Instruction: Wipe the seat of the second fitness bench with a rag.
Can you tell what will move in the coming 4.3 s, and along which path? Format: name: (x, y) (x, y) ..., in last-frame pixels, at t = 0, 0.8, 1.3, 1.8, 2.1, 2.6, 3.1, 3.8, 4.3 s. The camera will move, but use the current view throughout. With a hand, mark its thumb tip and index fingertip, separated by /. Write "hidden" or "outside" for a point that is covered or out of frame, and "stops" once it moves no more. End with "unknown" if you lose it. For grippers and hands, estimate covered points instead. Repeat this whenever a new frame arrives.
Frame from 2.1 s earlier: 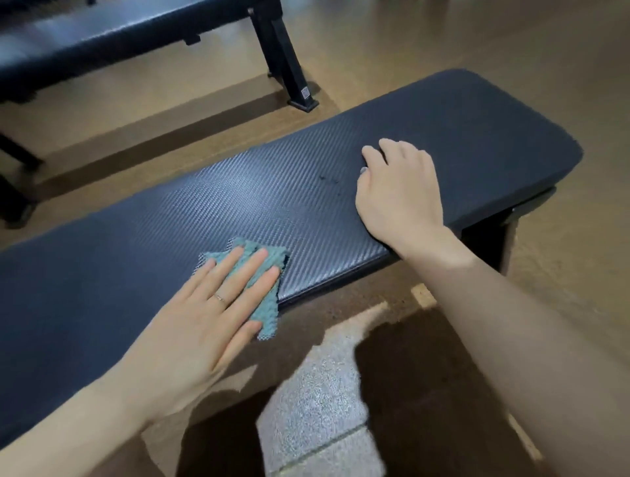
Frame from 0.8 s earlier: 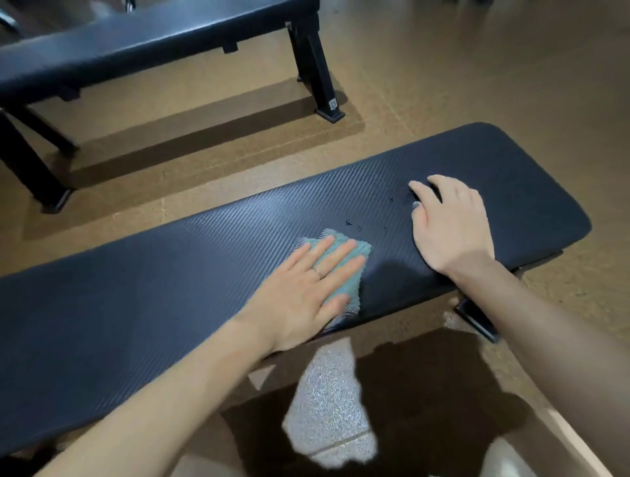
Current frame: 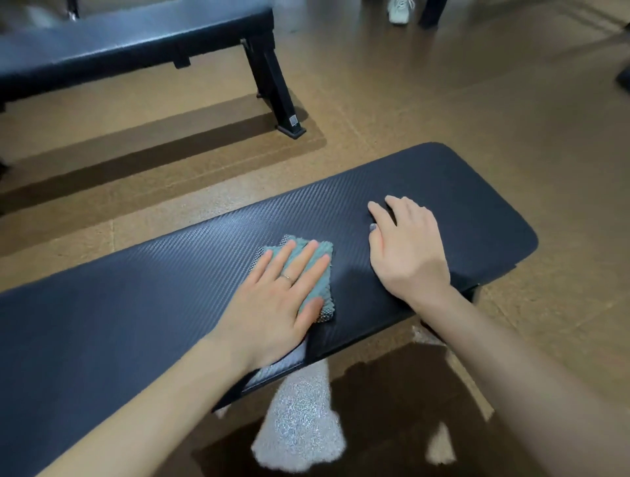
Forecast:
teal cleaning rag: (295, 276) (234, 221) (287, 233) (328, 189) (311, 301) (314, 336) (398, 261) (384, 295) (461, 249)
left hand: (318, 297)/(320, 258) (244, 222)/(231, 208) (305, 247)/(299, 215) (341, 196)/(332, 171) (334, 324)/(336, 272) (336, 362)/(337, 309) (428, 281)/(420, 241) (402, 327)/(404, 278) (489, 275)/(486, 231)
right hand: (380, 226)/(380, 207) (382, 229)/(379, 209) (381, 229)/(379, 208) (383, 225)/(380, 210) (382, 227)/(380, 212) (392, 221)/(388, 215) (463, 201)/(457, 190) (471, 200)/(465, 186) (513, 203)/(503, 187)

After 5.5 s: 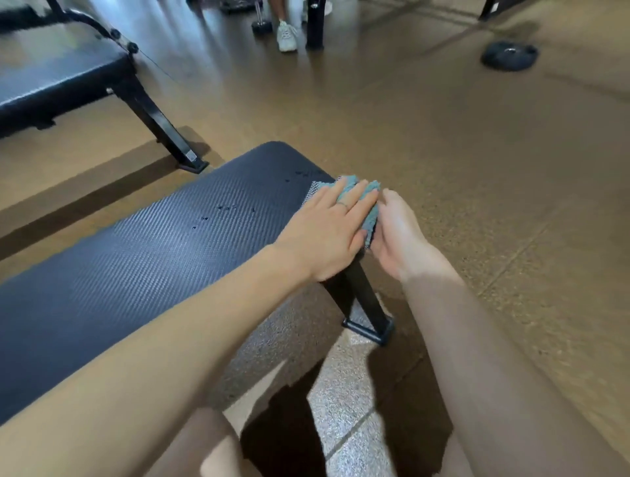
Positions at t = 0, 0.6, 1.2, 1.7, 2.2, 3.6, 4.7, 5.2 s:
teal cleaning rag: (348, 205) (285, 202) (274, 200) (299, 167) (257, 172) (275, 150) (278, 239) (279, 253)
left hand: (363, 225)/(369, 185) (306, 211)/(301, 181) (290, 210)/(296, 180) (313, 184)/(320, 164) (270, 179)/(277, 158) (282, 154)/(286, 141) (291, 259)/(307, 222) (291, 282)/(303, 238)
right hand: (384, 194)/(350, 198) (343, 187)/(341, 195) (328, 183)/(338, 180) (324, 182)/(339, 166) (315, 189)/(334, 171) (292, 187)/(312, 165) (359, 200)/(336, 216) (370, 214)/(357, 232)

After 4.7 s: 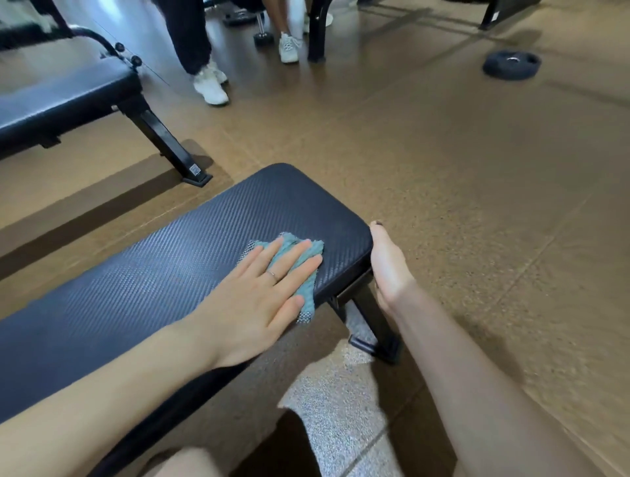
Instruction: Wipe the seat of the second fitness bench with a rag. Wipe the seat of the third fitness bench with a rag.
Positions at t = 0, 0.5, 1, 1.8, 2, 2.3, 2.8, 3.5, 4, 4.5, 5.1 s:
teal cleaning rag: (286, 270) (287, 285) (307, 275) (352, 161) outside hidden hidden outside outside outside (94, 61)
left hand: (300, 293)/(316, 251) (300, 316)/(312, 267) (314, 313)/(330, 265) (353, 149)/(366, 163) outside unknown
right hand: (367, 225)/(344, 241) (378, 239)/(365, 254) (375, 245)/(361, 255) (374, 167)/(362, 133) outside unknown

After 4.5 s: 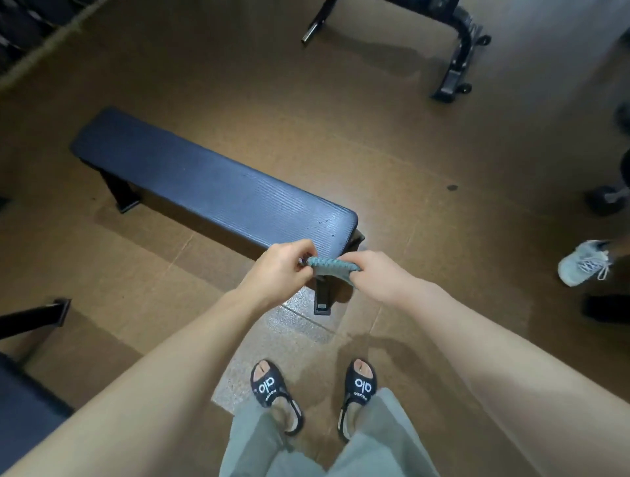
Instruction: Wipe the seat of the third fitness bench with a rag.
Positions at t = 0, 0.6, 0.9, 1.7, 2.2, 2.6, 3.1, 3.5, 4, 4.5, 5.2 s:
teal cleaning rag: (331, 269) (320, 241) (317, 237) (323, 239) (338, 225) (340, 226) (334, 242) (325, 258) (317, 250) (289, 232) (303, 249)
left hand: (309, 268)/(313, 264) (294, 258)/(302, 240) (292, 233)/(292, 222) (291, 234)/(291, 226) (290, 236)/(291, 226) (291, 236)/(291, 226) (291, 236)/(292, 225) (291, 236)/(292, 226) (287, 230)/(288, 224) (264, 217)/(269, 216) (266, 217)/(269, 216)
right hand: (357, 272)/(333, 265) (319, 265)/(319, 245) (309, 245)/(310, 231) (314, 245)/(311, 230) (330, 229)/(330, 216) (338, 229)/(337, 216) (331, 247)/(336, 233) (317, 267)/(324, 252) (306, 258)/(305, 242) (284, 239)/(279, 225) (296, 259)/(291, 243)

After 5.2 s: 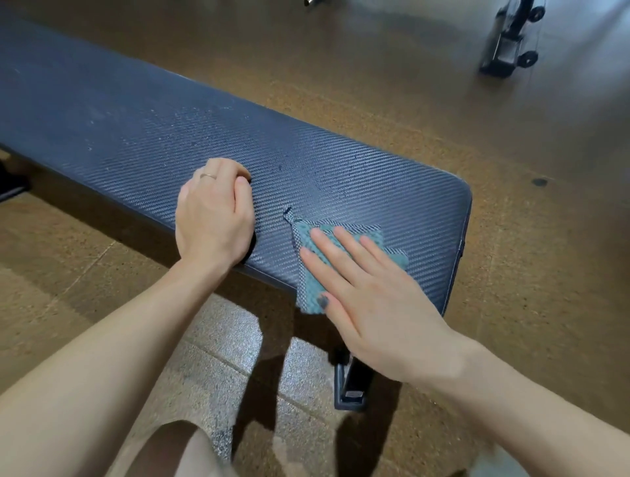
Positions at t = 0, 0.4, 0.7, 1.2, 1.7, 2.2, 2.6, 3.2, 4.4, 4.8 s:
teal cleaning rag: (345, 264) (300, 161) (425, 182) (324, 142) (318, 149) (325, 234) (240, 210) (201, 213) (158, 126) (276, 128)
left hand: (238, 176)/(246, 181) (231, 176)/(241, 180) (234, 177)/(243, 185) (234, 178)/(243, 186) (235, 174)/(242, 180) (180, 145)/(177, 160) (157, 146)/(162, 153) (146, 143)/(162, 152) (76, 125)/(93, 130) (89, 132)/(99, 138)
right hand: (323, 293)/(307, 246) (281, 169)/(271, 143) (415, 193)/(406, 168) (316, 142)/(307, 122) (296, 163)/(287, 135) (300, 254)/(291, 215) (221, 234)/(214, 198) (187, 242)/(181, 204) (133, 136)/(139, 110) (255, 128)/(268, 107)

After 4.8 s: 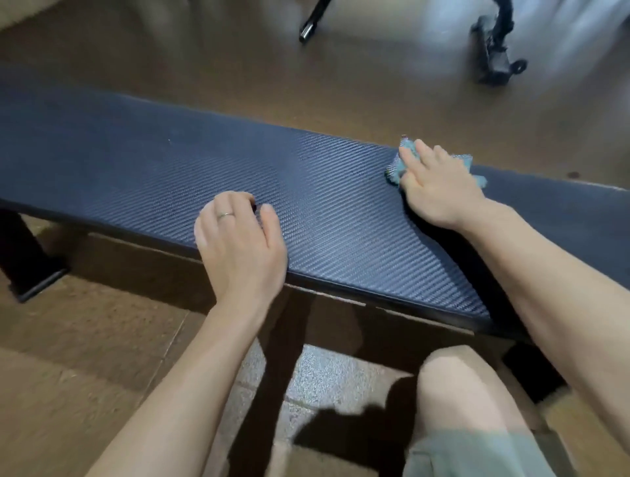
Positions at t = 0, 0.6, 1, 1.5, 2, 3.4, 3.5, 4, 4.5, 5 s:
teal cleaning rag: (428, 169) (425, 159) (330, 139) (371, 149) (240, 194) (141, 195) (136, 191) (130, 163) (202, 118) (162, 112)
left hand: (262, 206)/(255, 210) (262, 207)/(255, 214) (264, 209)/(255, 218) (164, 182)/(152, 173) (170, 189)/(162, 174) (82, 166)/(96, 163) (76, 161)/(98, 161) (59, 159)/(72, 150) (42, 178)/(51, 156) (49, 180)/(52, 155)
right hand: (409, 173)/(406, 148) (417, 155)/(405, 146) (307, 142)/(311, 138) (348, 147)/(345, 128) (219, 220)/(205, 186) (121, 227)/(115, 193) (107, 219)/(103, 185) (110, 186)/(101, 160) (175, 126)/(187, 109) (146, 118)/(152, 99)

